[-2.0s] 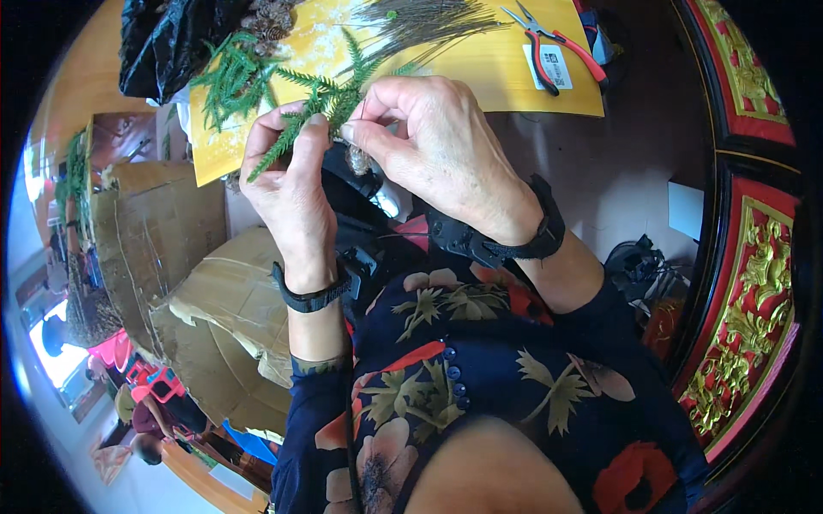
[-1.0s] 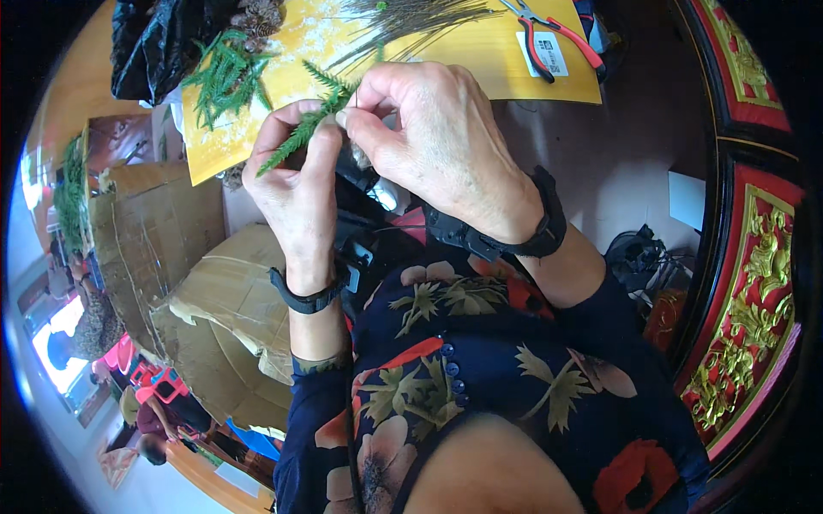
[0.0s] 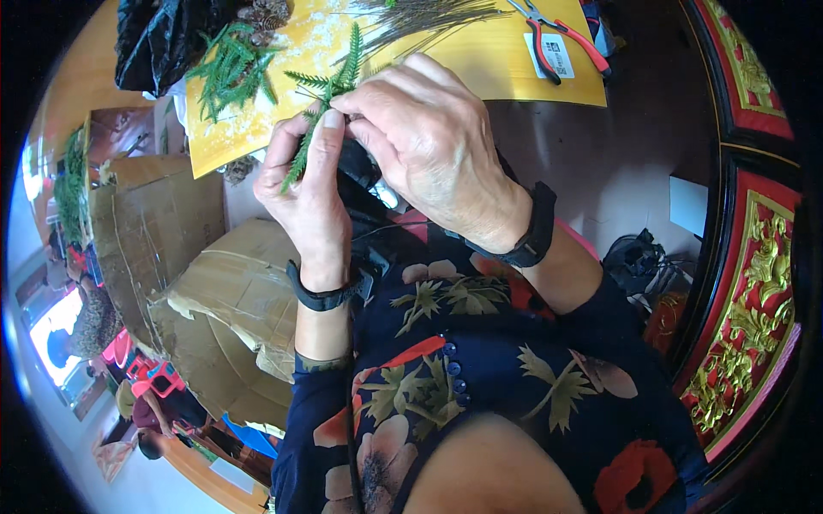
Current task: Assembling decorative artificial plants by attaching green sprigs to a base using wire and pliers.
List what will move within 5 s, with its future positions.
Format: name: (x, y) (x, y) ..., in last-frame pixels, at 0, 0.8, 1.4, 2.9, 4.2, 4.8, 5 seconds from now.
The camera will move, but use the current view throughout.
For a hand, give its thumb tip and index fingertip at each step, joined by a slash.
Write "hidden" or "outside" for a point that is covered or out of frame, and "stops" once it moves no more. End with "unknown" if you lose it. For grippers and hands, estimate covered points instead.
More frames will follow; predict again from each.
green sprig with wired pine cone: (327, 95) (353, 114) (390, 180) (390, 181) (396, 154) (395, 173) (394, 187)
red-handled needle-nose pliers: (550, 32) (550, 32) (550, 32) (550, 32) (552, 33) (446, 101) (431, 120)
left hand: (328, 119)/(326, 118) (347, 120)/(343, 114) (350, 149)/(362, 130) (355, 138)/(364, 126) (360, 124)/(365, 122) (351, 134)/(366, 133) (345, 139)/(357, 134)
right hand: (365, 122)/(353, 99) (368, 88)/(356, 80) (373, 125)/(361, 120) (389, 117)/(362, 107) (537, 57)/(567, 27) (470, 114)/(446, 86) (465, 132)/(428, 102)

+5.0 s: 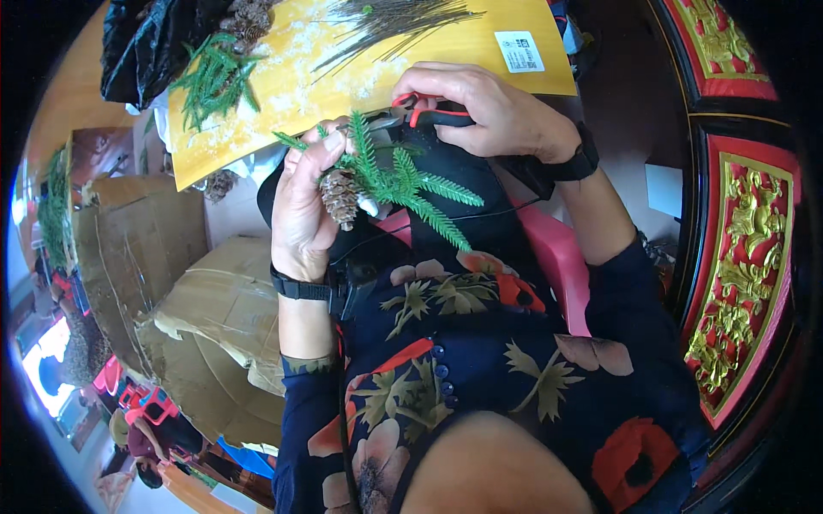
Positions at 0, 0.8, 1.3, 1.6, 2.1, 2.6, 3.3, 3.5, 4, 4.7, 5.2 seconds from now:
green sprig with wired pine cone: (378, 182) (380, 212) (345, 144) (345, 141) (354, 158) (347, 154) (363, 164) (365, 151) (341, 142) (347, 140) (339, 138)
red-handled needle-nose pliers: (411, 116) (398, 119) (385, 114) (390, 103) (385, 114) (387, 105) (386, 107) (389, 106) (389, 111) (381, 111) (379, 115)
left hand: (330, 137)/(341, 133) (324, 149)/(342, 156) (327, 122)/(328, 118) (321, 120)/(325, 119) (317, 130)/(322, 117) (306, 130)/(314, 121) (328, 141)/(332, 127) (339, 135)/(341, 131) (327, 123)/(331, 125) (337, 129)/(330, 116) (328, 127)/(321, 110)
right hand: (444, 127)/(407, 101) (422, 120)/(394, 101) (413, 125)/(409, 99) (408, 123)/(414, 94) (411, 122)/(407, 91) (418, 114)/(407, 81) (415, 113)/(397, 87) (417, 116)/(406, 87) (404, 133)/(412, 109) (399, 132)/(411, 110) (396, 138)/(411, 113)

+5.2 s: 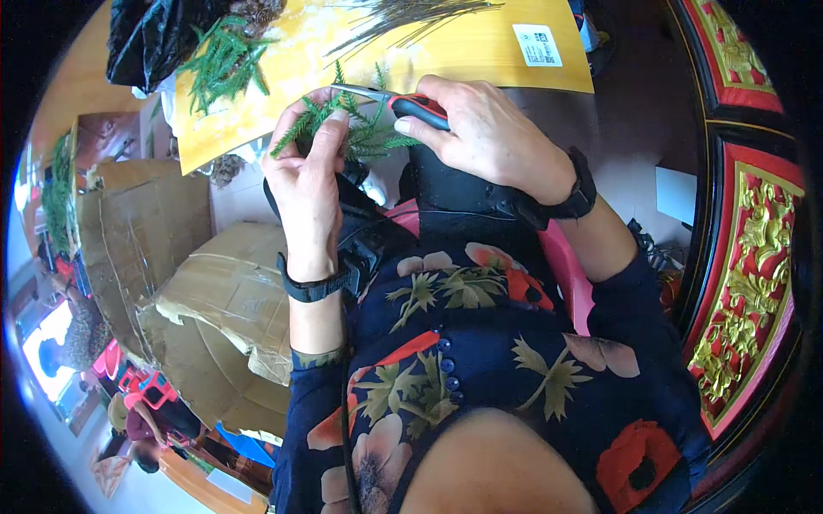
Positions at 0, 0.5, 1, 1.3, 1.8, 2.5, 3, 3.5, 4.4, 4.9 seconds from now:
green sprig with wired pine cone: (350, 123) (349, 141) (314, 150) (313, 143) (313, 147) (331, 151) (339, 145) (338, 123) hidden hidden
red-handled needle-nose pliers: (393, 100) (376, 101) (319, 130) (351, 120) (352, 126) (361, 125) (367, 117) (381, 100) (538, 15) (523, 15)
left hand: (339, 112)/(332, 95) (319, 116)/(322, 109) (299, 130)/(303, 130) (293, 138)/(286, 122) (296, 146)/(289, 128) (304, 145)/(301, 126) (309, 142)/(308, 119) (325, 135)/(300, 103) (404, 70)/(397, 51) (387, 41)/(381, 41)
right hand: (408, 126)/(424, 102) (402, 117)/(411, 99) (369, 97)/(362, 78) (398, 132)/(391, 100) (385, 157)/(363, 118) (396, 150)/(385, 118) (393, 142)/(395, 107) (406, 136)/(407, 100) (512, 37)/(550, 11) (497, 35)/(533, 7)

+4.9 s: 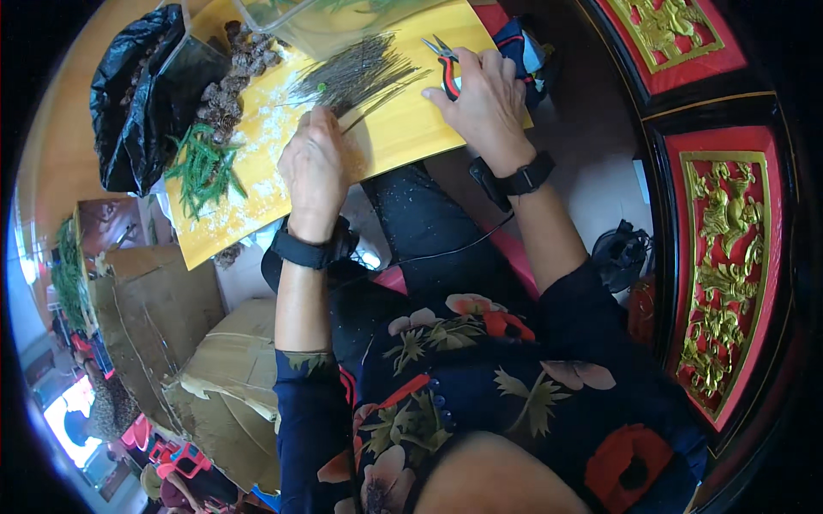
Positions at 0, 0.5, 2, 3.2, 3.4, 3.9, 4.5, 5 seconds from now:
thin dark wire: hidden hidden (350, 140) hidden hidden hidden (246, 340) (229, 279)
small frosted pine cone: hidden hidden hidden (240, 315) (237, 330) (230, 349) (224, 337) (210, 321)
left hand: (337, 127)/(332, 128) (349, 104)/(350, 106) (241, 105)/(233, 98) (244, 316)/(232, 310) (241, 332)/(227, 326) (236, 351)/(219, 343) (235, 343)/(210, 329) (220, 326)/(198, 314)
right hand: (434, 93)/(462, 53) (430, 96)/(459, 54) (363, 161)/(353, 163) (374, 146)/(357, 133) (372, 190)/(354, 167) (367, 227)/(352, 211) (272, 325)/(257, 326) (249, 271)/(234, 270)

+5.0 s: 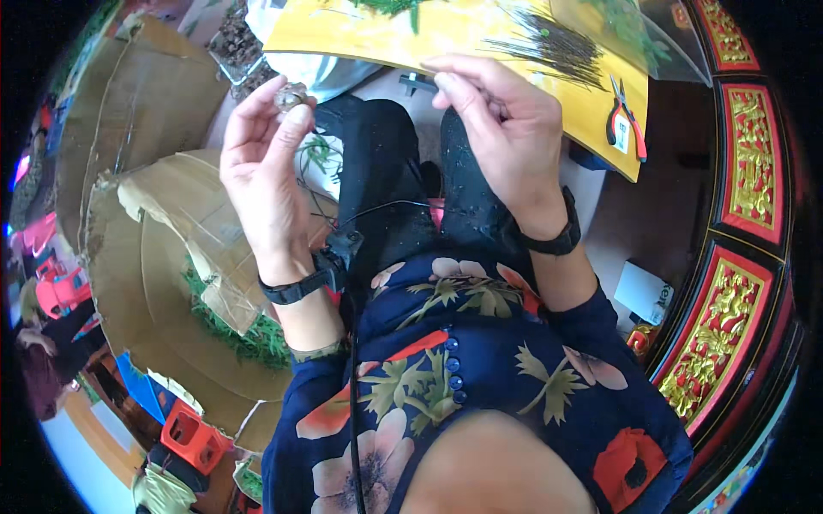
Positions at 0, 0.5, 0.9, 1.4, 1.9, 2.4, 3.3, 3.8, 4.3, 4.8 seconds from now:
thin dark wire: (409, 69) (368, 120) (361, 101) (372, 113) (406, 111) (366, 114) (435, 97) hidden hidden hidden
small frosted pine cone: (292, 98) (336, 109) (338, 105) (345, 114) (385, 117) (389, 149) (415, 147) (460, 158) (452, 149) (441, 165)
left hand: (305, 112)/(279, 81) (349, 127)/(320, 87) (347, 120)/(325, 85) (307, 111)/(333, 92) (349, 110)/(376, 94) (354, 128)/(390, 114) (413, 129)/(409, 95) (457, 149)/(468, 155) (453, 137)/(461, 144) (447, 152)/(448, 172)
right hand: (446, 83)/(430, 67) (401, 128)/(388, 113) (396, 113)/(388, 100) (400, 117)/(399, 109) (432, 104)/(429, 102) (446, 116)/(441, 111) (427, 120)/(417, 125) (474, 135)/(466, 140) (481, 141)/(477, 129) (474, 162)/(470, 149)

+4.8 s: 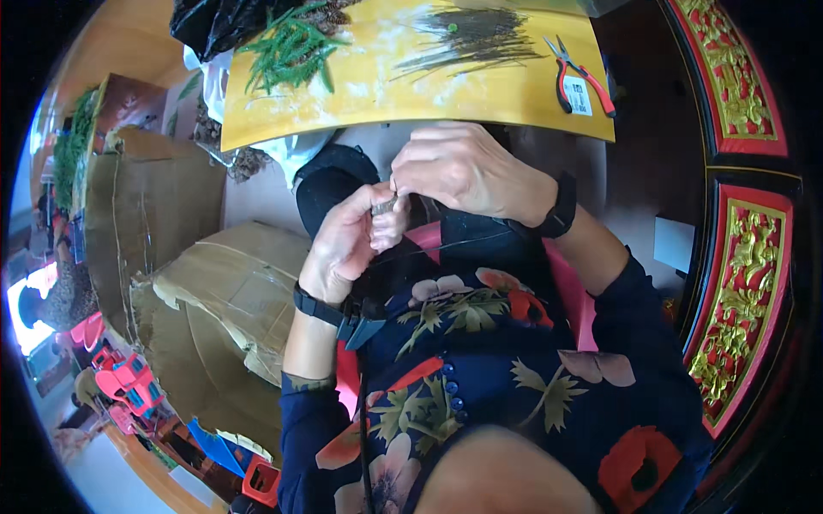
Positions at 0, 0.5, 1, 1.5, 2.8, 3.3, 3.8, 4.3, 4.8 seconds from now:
thin dark wire: hidden hidden hidden hidden hidden hidden (431, 111) (465, 83) (473, 86)
small frosted pine cone: (385, 206) (393, 182) (383, 171) (388, 185) (412, 164) (412, 166) (421, 153) (446, 130) (469, 122)
green artificial fir sprig: hidden hidden hidden hidden (274, 40) outside (334, 33) (418, 77) (448, 79)
left hand: (387, 190)/(396, 208) (386, 183)/(400, 192) (383, 173)/(391, 179) (383, 183)/(402, 188) (254, 37)/(252, 37) (230, 25)/(229, 20) (323, 52)/(319, 55) (402, 104)/(377, 87) (420, 113)/(418, 79)
right hand: (415, 190)/(406, 181) (410, 172)/(405, 162) (422, 150)/(406, 149) (408, 171)/(402, 160) (426, 141)/(417, 147) (427, 143)/(417, 148) (437, 129)/(427, 130) (473, 104)/(451, 98) (497, 99)/(469, 91)

